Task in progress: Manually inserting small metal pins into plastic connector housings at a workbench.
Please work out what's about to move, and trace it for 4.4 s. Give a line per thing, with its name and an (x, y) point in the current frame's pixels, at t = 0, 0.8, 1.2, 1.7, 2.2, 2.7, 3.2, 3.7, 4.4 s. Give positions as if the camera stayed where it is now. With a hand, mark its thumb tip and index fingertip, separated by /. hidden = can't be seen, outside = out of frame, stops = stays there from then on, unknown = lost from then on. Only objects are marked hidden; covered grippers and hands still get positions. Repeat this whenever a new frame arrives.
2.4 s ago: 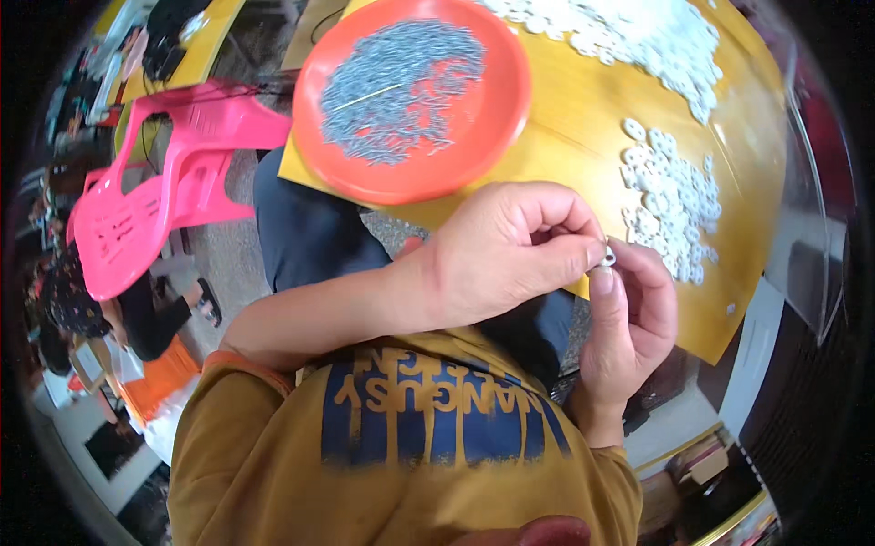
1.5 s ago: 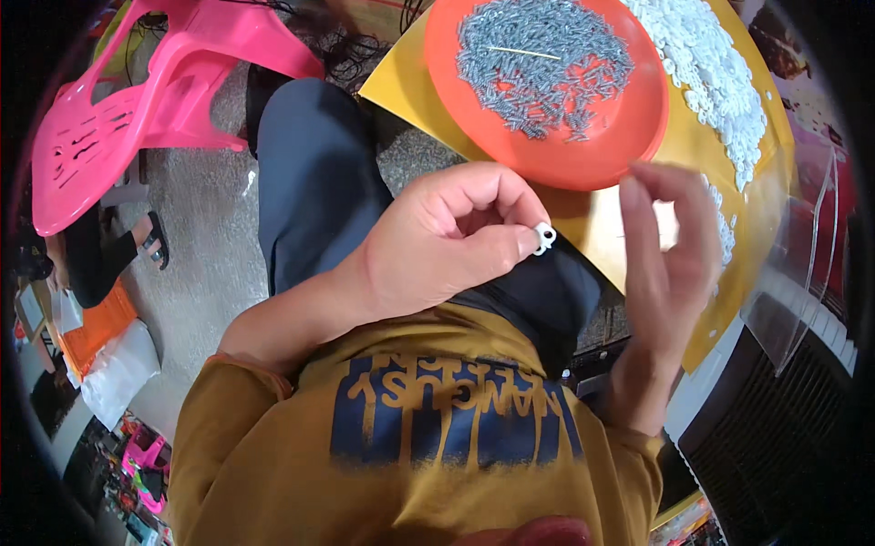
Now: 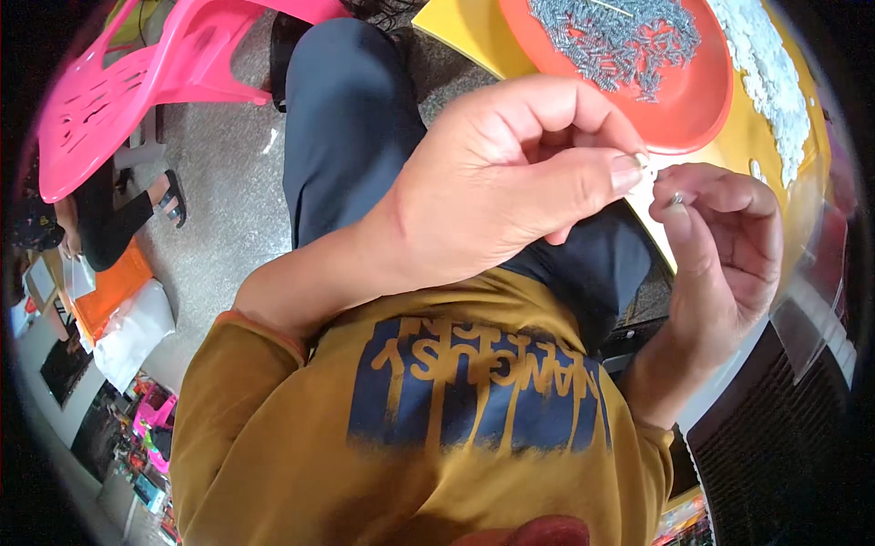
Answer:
small white plastic insert: (641, 162) (640, 214) (635, 208) (628, 187) (623, 187) (619, 171) (616, 174) stops
small metal spring: (677, 199) (639, 223) (633, 215) (634, 198) (629, 192) (626, 180) (621, 183) (625, 184) (616, 183)
left hand: (629, 166)/(637, 158) (635, 213)/(642, 194) (610, 212)/(620, 189) (613, 192)/(616, 172) (598, 199)/(608, 184) (608, 174)/(611, 156) (605, 184)/(608, 168) unknown
right hand: (680, 211)/(715, 193) (646, 243)/(690, 209) (642, 233)/(672, 205) (648, 218)/(691, 189) (643, 214)/(674, 195) (645, 192)/(666, 177) (645, 191)/(660, 168) (653, 198)/(676, 174) (631, 202)/(654, 189)

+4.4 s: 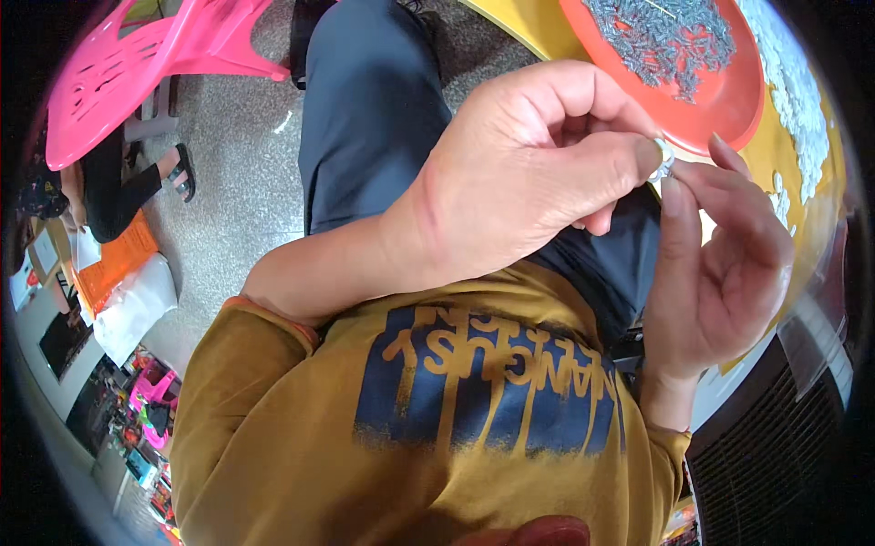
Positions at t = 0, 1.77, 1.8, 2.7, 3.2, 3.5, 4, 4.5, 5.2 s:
small white plastic insert: (662, 158) (542, 103) (550, 111) (605, 137) (641, 146) (675, 189) hidden hidden (663, 219)
small metal spring: hidden hidden hidden hidden (731, 146) (708, 206) (682, 212) (676, 205) (674, 208)
left hand: (658, 151)/(657, 147) (534, 94)/(539, 91) (541, 99)/(546, 96) (591, 130)/(597, 128) (624, 127)/(640, 110) (658, 173)/(693, 168) (662, 215)/(679, 205) (662, 209)/(669, 191) (629, 224)/(665, 187)
right hand: (677, 192)/(705, 180) (768, 227)/(778, 218) (775, 224)/(784, 215) (718, 95)/(720, 86) (739, 158)/(760, 145) (718, 215)/(743, 193) (697, 217)/(714, 193) (687, 220)/(674, 188) (696, 214)/(674, 197)

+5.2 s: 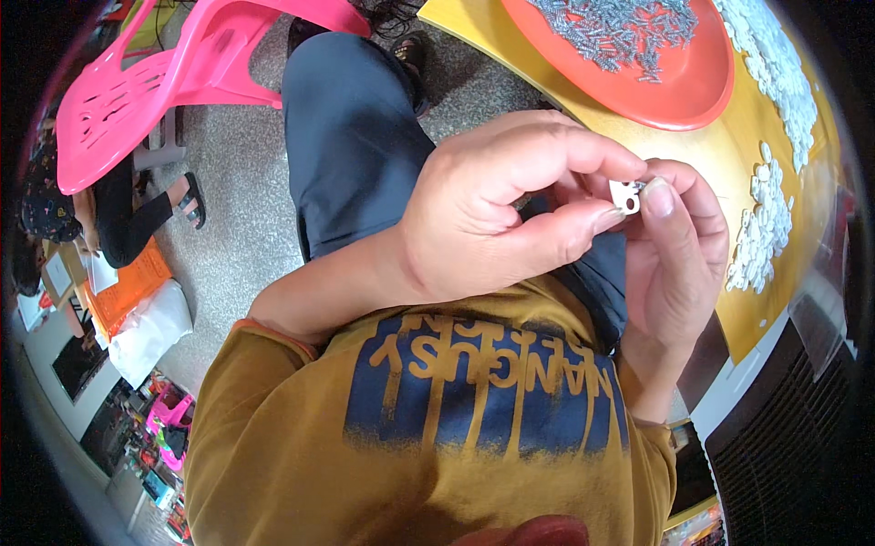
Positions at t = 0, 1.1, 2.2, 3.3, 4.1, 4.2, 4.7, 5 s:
small white plastic insert: (626, 197) (607, 180) hidden (614, 185) (614, 184) (611, 183) (603, 174) (597, 181)
small metal spring: (638, 186) (619, 187) (630, 190) (628, 190) (623, 191) (618, 184) stops
left hand: (592, 207)/(624, 165) (591, 174)/(610, 152) unknown
right hand: (661, 187)/(639, 175) (638, 191)/(620, 174) (652, 195)/(628, 170) (653, 196)/(627, 179) (644, 194)/(628, 184) (635, 194)/(620, 184) (633, 182)/(609, 176) (630, 199)/(609, 181)

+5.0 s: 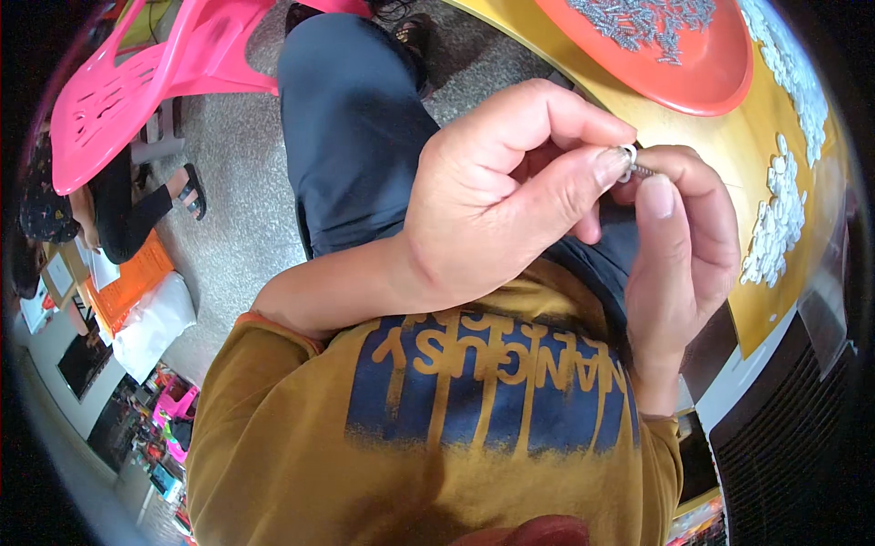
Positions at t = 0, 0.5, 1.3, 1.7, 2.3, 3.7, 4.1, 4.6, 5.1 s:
small white plastic insert: (625, 162) (633, 164) (625, 175) (625, 170) (620, 173) (666, 188) (660, 182) (703, 178) (676, 180)
small metal spring: (643, 171) (640, 175) (636, 180) (639, 185) (622, 182) (677, 196) (674, 188) (720, 191) (688, 193)
white oval plastic housing: hidden hidden hidden hidden hidden (777, 160) (800, 169) (742, 218) (700, 202)
left hand: (612, 168)/(624, 135) (610, 175)/(625, 137) (607, 158)/(630, 150) (607, 176)/(616, 135) (601, 187)/(615, 156) (654, 187)/(666, 166) (654, 180)/(660, 161) (692, 176)/(698, 153) (676, 184)/(681, 168)
right hand: (659, 184)/(635, 163) (646, 184)/(633, 172) (616, 187)/(640, 162) (621, 190)/(646, 165) (629, 195)/(635, 183) (786, 175)/(788, 164) (801, 178)/(803, 174) (753, 238)/(756, 191) (722, 216)/(713, 168)

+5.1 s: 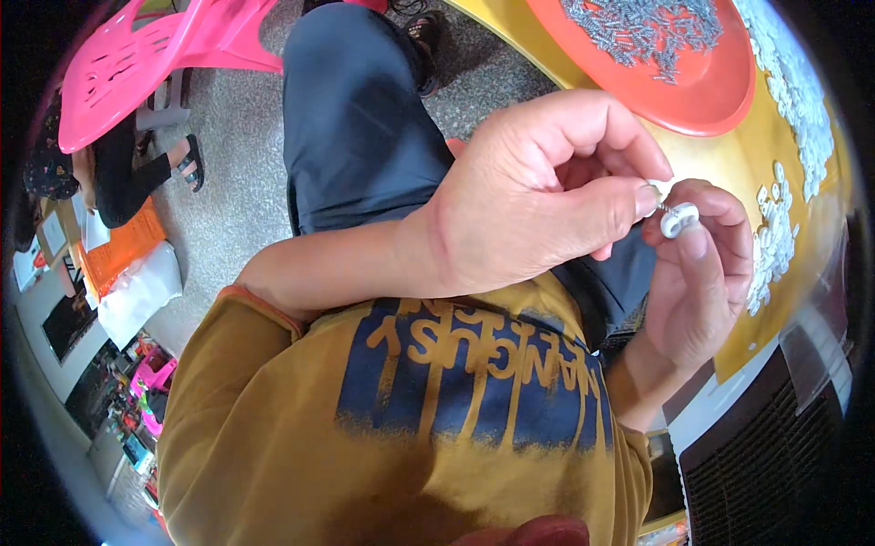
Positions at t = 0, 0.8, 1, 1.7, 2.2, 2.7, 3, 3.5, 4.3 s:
small white plastic insert: (654, 194) (661, 203) (658, 206) (648, 202) (647, 202) (643, 201) (641, 200) (645, 207) (650, 218)
white oval plastic housing: (680, 220) (675, 227) (665, 223) (662, 210) (665, 206) (661, 204) (658, 200) (662, 205) (666, 217)
left hand: (652, 197)/(660, 182) (648, 209)/(665, 195) (646, 210)/(660, 200) (634, 217)/(652, 185) (629, 216)/(650, 174) (628, 216)/(647, 176) (623, 219)/(640, 178) (627, 216)/(645, 176) (631, 222)/(653, 185)
right hand: (700, 235)/(697, 187) (687, 247)/(691, 203) (680, 242)/(685, 198) (686, 223)/(678, 186) (668, 238)/(678, 177) (665, 239)/(674, 177) (665, 229)/(671, 172) (670, 231)/(678, 180) (645, 253)/(672, 183)

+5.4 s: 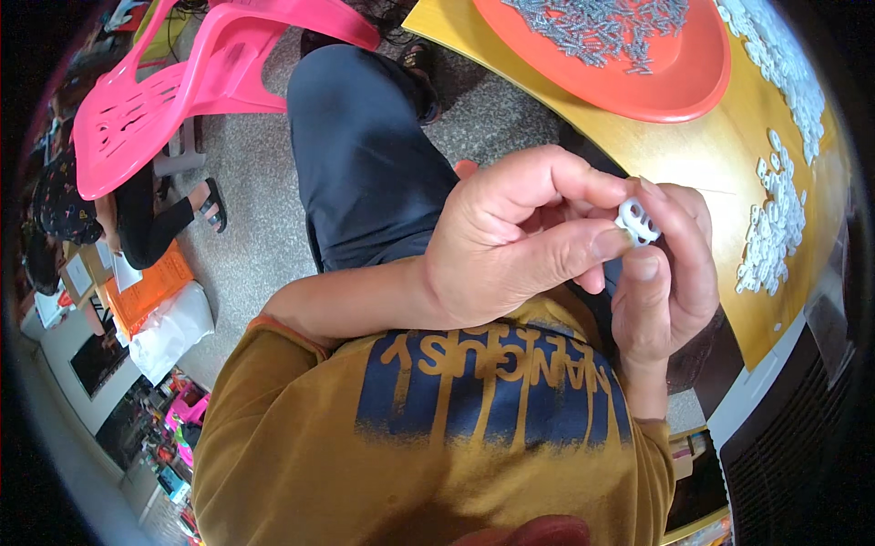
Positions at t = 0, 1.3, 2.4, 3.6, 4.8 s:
small white plastic insert: (628, 222) (612, 233) (636, 204) (648, 235) (629, 224)
white oval plastic housing: (640, 221) (624, 227) (648, 202) (656, 229) (639, 220)
left hand: (608, 240)/(619, 200) (594, 256)/(605, 227) (614, 204)/(630, 180) (623, 267)/(642, 204) (605, 236)/(624, 202)
right hand: (628, 247)/(644, 184) (642, 264)/(622, 194) (629, 235)/(652, 163) (649, 268)/(655, 176) (625, 247)/(646, 181)

